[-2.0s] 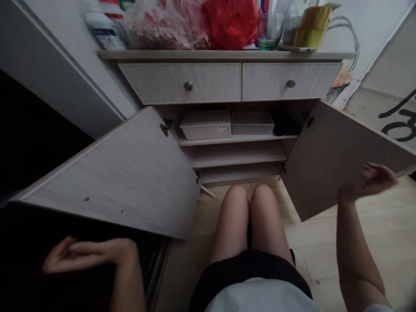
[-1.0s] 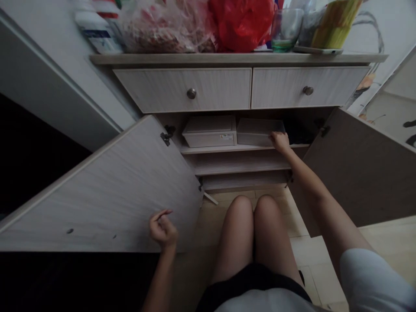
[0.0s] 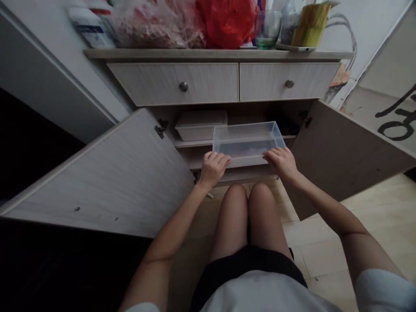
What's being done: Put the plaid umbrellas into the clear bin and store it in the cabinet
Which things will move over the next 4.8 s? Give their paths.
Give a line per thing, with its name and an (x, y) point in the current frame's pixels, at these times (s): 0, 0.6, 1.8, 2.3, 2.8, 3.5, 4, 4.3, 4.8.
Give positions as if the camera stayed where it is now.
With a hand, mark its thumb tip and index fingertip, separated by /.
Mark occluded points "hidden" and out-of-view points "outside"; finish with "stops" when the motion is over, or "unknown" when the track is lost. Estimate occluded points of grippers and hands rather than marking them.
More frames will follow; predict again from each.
clear plastic bin: (248, 144) (246, 189) (247, 191) (248, 190) (248, 189) (245, 191) (247, 189) stops
navy blue folded umbrella: hidden hidden (270, 125) (259, 130) (243, 179) stops
blue plaid folded umbrella: hidden hidden (280, 123) (280, 123) (280, 123) (280, 123) (280, 120) (272, 134) (249, 178)
left hand: (231, 161)/(230, 161) (225, 211)/(228, 212) (215, 193)/(217, 190) stops
right hand: (264, 156)/(264, 158) (263, 205)/(260, 207) (272, 136)/(277, 128) (266, 138)/(270, 137) (259, 182)/(259, 177) (255, 163)/(255, 157) (279, 132)/(282, 126) unknown

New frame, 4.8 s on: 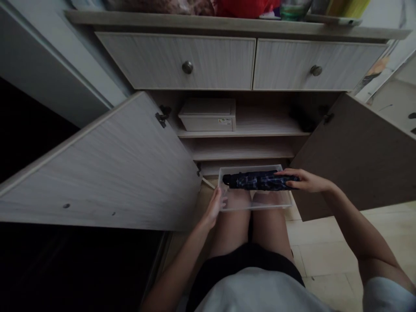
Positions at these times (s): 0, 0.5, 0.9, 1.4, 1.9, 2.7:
blue plaid folded umbrella: (259, 181) (250, 189) (252, 189) (251, 185) (252, 187) (249, 188)
black patterned folded umbrella: (302, 119) (302, 119) (302, 119) (299, 114) (292, 120) (255, 200)
right hand: (286, 183)/(274, 176) (273, 190)/(263, 183) (283, 138)/(284, 132) (302, 124)/(304, 123) (302, 123)/(302, 120) (279, 191)/(270, 187)

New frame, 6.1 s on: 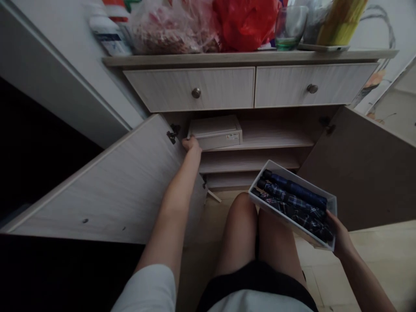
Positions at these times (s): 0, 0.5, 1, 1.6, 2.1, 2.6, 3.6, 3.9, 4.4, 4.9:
clear plastic bin: (294, 205) (300, 202) (306, 199) (298, 198) (288, 197) (290, 195) hidden hidden hidden hidden
white plastic box casing: (215, 133) (215, 140) (216, 149) (216, 184) (233, 194) (247, 195) (256, 193) (258, 197) (257, 195) (251, 148)
navy blue folded umbrella: (295, 189) (301, 186) (307, 183) (293, 184) (288, 183) hidden hidden hidden hidden hidden
blue plaid folded umbrella: (292, 199) (298, 197) (304, 194) (293, 196) (290, 194) hidden hidden hidden hidden hidden
black patterned folded umbrella: (291, 214) (296, 212) (303, 210) (298, 211) (294, 209) hidden hidden hidden hidden hidden

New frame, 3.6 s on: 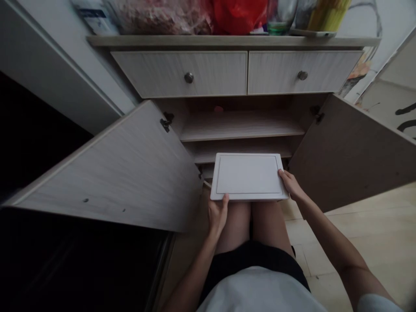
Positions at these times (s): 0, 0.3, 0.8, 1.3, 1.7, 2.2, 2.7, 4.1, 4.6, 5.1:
white plastic box casing: (249, 177) (251, 180) (250, 179) (244, 135) (240, 126) (240, 123) (239, 118) (239, 114) stops
left hand: (225, 192)/(218, 188) (227, 196)/(223, 189) (227, 194)/(221, 188) (223, 142)/(221, 140) (221, 127)/(220, 128) (233, 137)/(227, 126) (238, 135)/(228, 123) (236, 119)/(230, 108) (150, 180)/(161, 180) (61, 212)/(80, 182)
right hand: (278, 170)/(272, 175) (277, 171)/(274, 178) (283, 191)/(282, 184) (273, 140)/(271, 136) (265, 126)/(264, 128) (250, 140)/(253, 127) (245, 137)/(249, 124) (243, 120)/(248, 111) unknown

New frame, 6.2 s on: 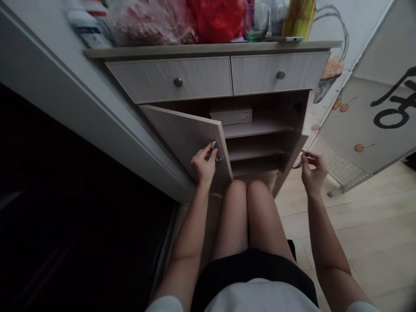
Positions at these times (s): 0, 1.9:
left cabinet door: (192, 149) (197, 139)
right cabinet door: (290, 165) (272, 134)
left hand: (214, 149)/(213, 143) (232, 126)/(227, 120)
right hand: (304, 156)/(305, 154) (238, 124)/(246, 118)

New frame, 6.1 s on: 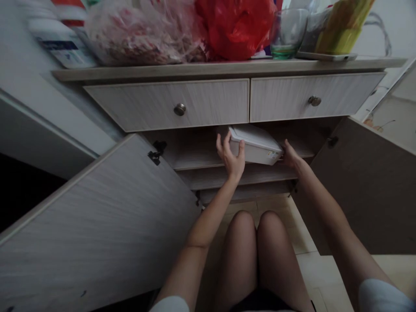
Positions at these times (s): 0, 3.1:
white plastic box casing: (255, 146) (203, 146)
left hand: (240, 140)/(231, 132) (246, 150)/(248, 151)
right hand: (284, 139)/(272, 143) (263, 154)/(255, 137)

